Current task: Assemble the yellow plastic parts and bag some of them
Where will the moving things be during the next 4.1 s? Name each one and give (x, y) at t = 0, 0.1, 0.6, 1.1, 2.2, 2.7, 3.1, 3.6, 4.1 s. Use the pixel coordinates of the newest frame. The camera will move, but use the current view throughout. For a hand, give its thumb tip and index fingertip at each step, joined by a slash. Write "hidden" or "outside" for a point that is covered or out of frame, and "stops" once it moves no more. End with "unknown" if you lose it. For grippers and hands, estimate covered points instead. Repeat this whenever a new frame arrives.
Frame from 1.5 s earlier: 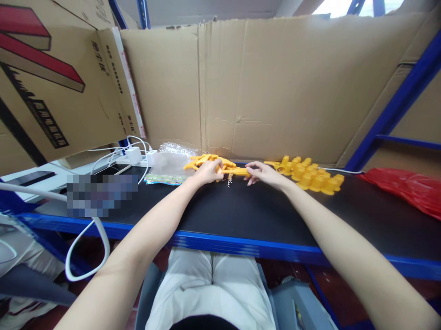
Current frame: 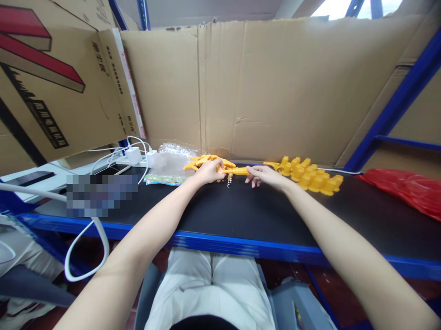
yellow plastic sleeve: (241, 171) (242, 171) (242, 171) (242, 171) (241, 170) (241, 172) (241, 171) (241, 172) (250, 159)
yellow T-shaped handle: (225, 171) (225, 170) (225, 170) (225, 171) (225, 170) (225, 171) (225, 171) (225, 171) (232, 156)
left hand: (224, 175)/(223, 169) (224, 175)/(223, 169) (224, 175)/(222, 169) (224, 175)/(223, 169) (223, 175)/(222, 169) (224, 175)/(223, 169) (224, 175)/(223, 169) (224, 175)/(222, 171) (222, 170)/(223, 154)
right hand: (246, 167)/(247, 176) (246, 166)/(247, 177) (248, 176)/(246, 168) (248, 171)/(246, 173) (247, 173)/(245, 169) (246, 170)/(244, 173) (246, 171)/(245, 173) (245, 171)/(244, 172) (253, 161)/(256, 158)

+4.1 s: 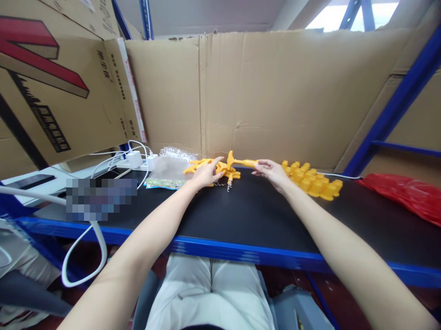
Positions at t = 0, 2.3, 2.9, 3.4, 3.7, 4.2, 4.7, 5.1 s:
yellow plastic sleeve: (250, 163) (275, 174) stops
yellow T-shaped handle: (232, 160) (261, 168) stops
yellow plastic sleeve: hidden hidden (266, 181) (264, 174) (253, 167) (239, 176) stops
small metal spring: hidden hidden (216, 160) (220, 158) (227, 158) (236, 169) stops
left hand: (222, 174)/(223, 158) (221, 179)/(222, 180) (220, 162)/(220, 163) (220, 159)/(221, 159) (223, 161)/(228, 160) (230, 173)/(237, 171) (227, 173)/(235, 174) (231, 176)/(234, 179)

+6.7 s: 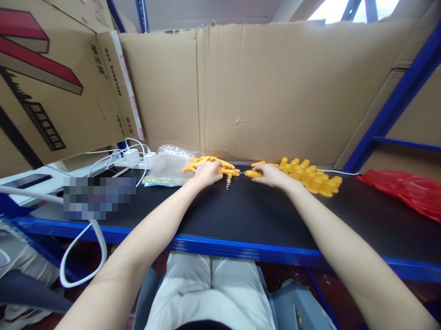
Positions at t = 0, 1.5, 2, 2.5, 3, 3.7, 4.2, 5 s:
yellow plastic sleeve: (253, 174) (242, 171) stops
right hand: (252, 179)/(252, 176) (245, 176)/(247, 170) (247, 164)/(249, 180) (246, 171)/(247, 174) (245, 179)/(245, 168) (246, 178)/(246, 170) (246, 167)/(249, 177) (245, 175)/(246, 174)

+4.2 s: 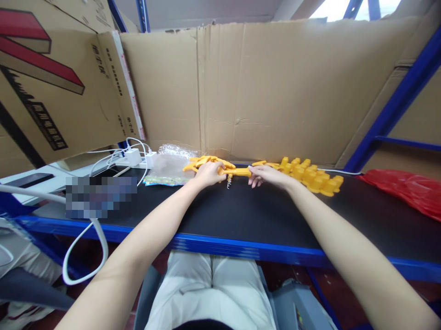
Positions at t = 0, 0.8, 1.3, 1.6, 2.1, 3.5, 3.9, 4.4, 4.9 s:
yellow plastic sleeve: (243, 172) (242, 171) (245, 168) (271, 157) (265, 169) (262, 167) (262, 169) stops
yellow T-shaped handle: (226, 171) (226, 171) (227, 166) (256, 153) (256, 162) (255, 162) stops
left hand: (225, 175)/(223, 171) (224, 174)/(222, 171) (227, 171)/(225, 158) (223, 170)/(223, 160) (223, 172)/(224, 167) (223, 174)/(226, 168) (223, 174)/(226, 169) stops
right hand: (247, 167)/(249, 177) (246, 174)/(246, 174) (249, 170)/(250, 168) (266, 162)/(270, 154) (267, 171)/(265, 166) (257, 171)/(260, 164) (257, 171)/(268, 163) (256, 171)/(265, 164) (262, 173)/(266, 164)

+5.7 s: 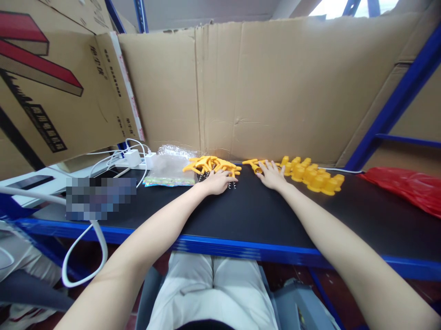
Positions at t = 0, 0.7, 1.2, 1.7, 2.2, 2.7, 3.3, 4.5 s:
yellow plastic sleeve: hidden hidden (284, 179) (260, 181) (260, 181) (259, 181) (256, 177) (251, 174)
small metal spring: hidden hidden hidden (229, 166) (223, 155) (224, 155) (224, 156) hidden
left hand: (228, 183)/(237, 182) (224, 182)/(234, 183) (230, 176)/(235, 176) (227, 166)/(230, 165) (226, 157)/(223, 160) (232, 171)/(230, 173) (227, 162)/(223, 167) (226, 177)/(227, 176)
right hand: (258, 172)/(259, 163) (285, 172)/(292, 165) (273, 173)/(278, 165) (259, 185)/(256, 177) (258, 186)/(258, 179) (257, 188)/(256, 178) (251, 185)/(255, 177) (252, 179)/(252, 174)

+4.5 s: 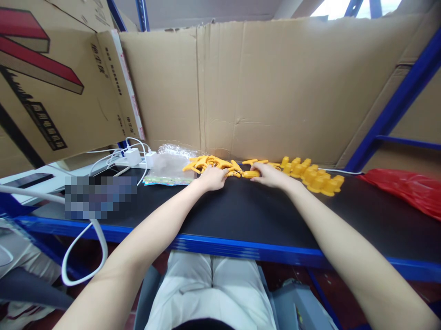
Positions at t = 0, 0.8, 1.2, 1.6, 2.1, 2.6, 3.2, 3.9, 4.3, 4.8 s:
yellow plastic sleeve: (251, 174) (245, 173) (244, 175) (243, 172) (241, 173) (242, 173) (243, 171) (247, 175) (249, 176) (252, 178)
left hand: (227, 177)/(227, 176) (229, 174)/(226, 160) (223, 176)/(223, 171) (223, 176)/(222, 172) (222, 176)/(220, 172) (224, 177)/(221, 173) (223, 177)/(222, 174) (226, 175)/(225, 173) (227, 175)/(227, 171) (228, 174)/(228, 167)
right hand: (252, 180)/(252, 174) (244, 178)/(242, 173) (245, 179)/(242, 173) (246, 178)/(244, 171) (244, 178)/(244, 169) (245, 176)/(246, 177) (241, 178)/(241, 171) (239, 178)/(243, 181) (241, 177)/(248, 183) (244, 177)/(246, 184)

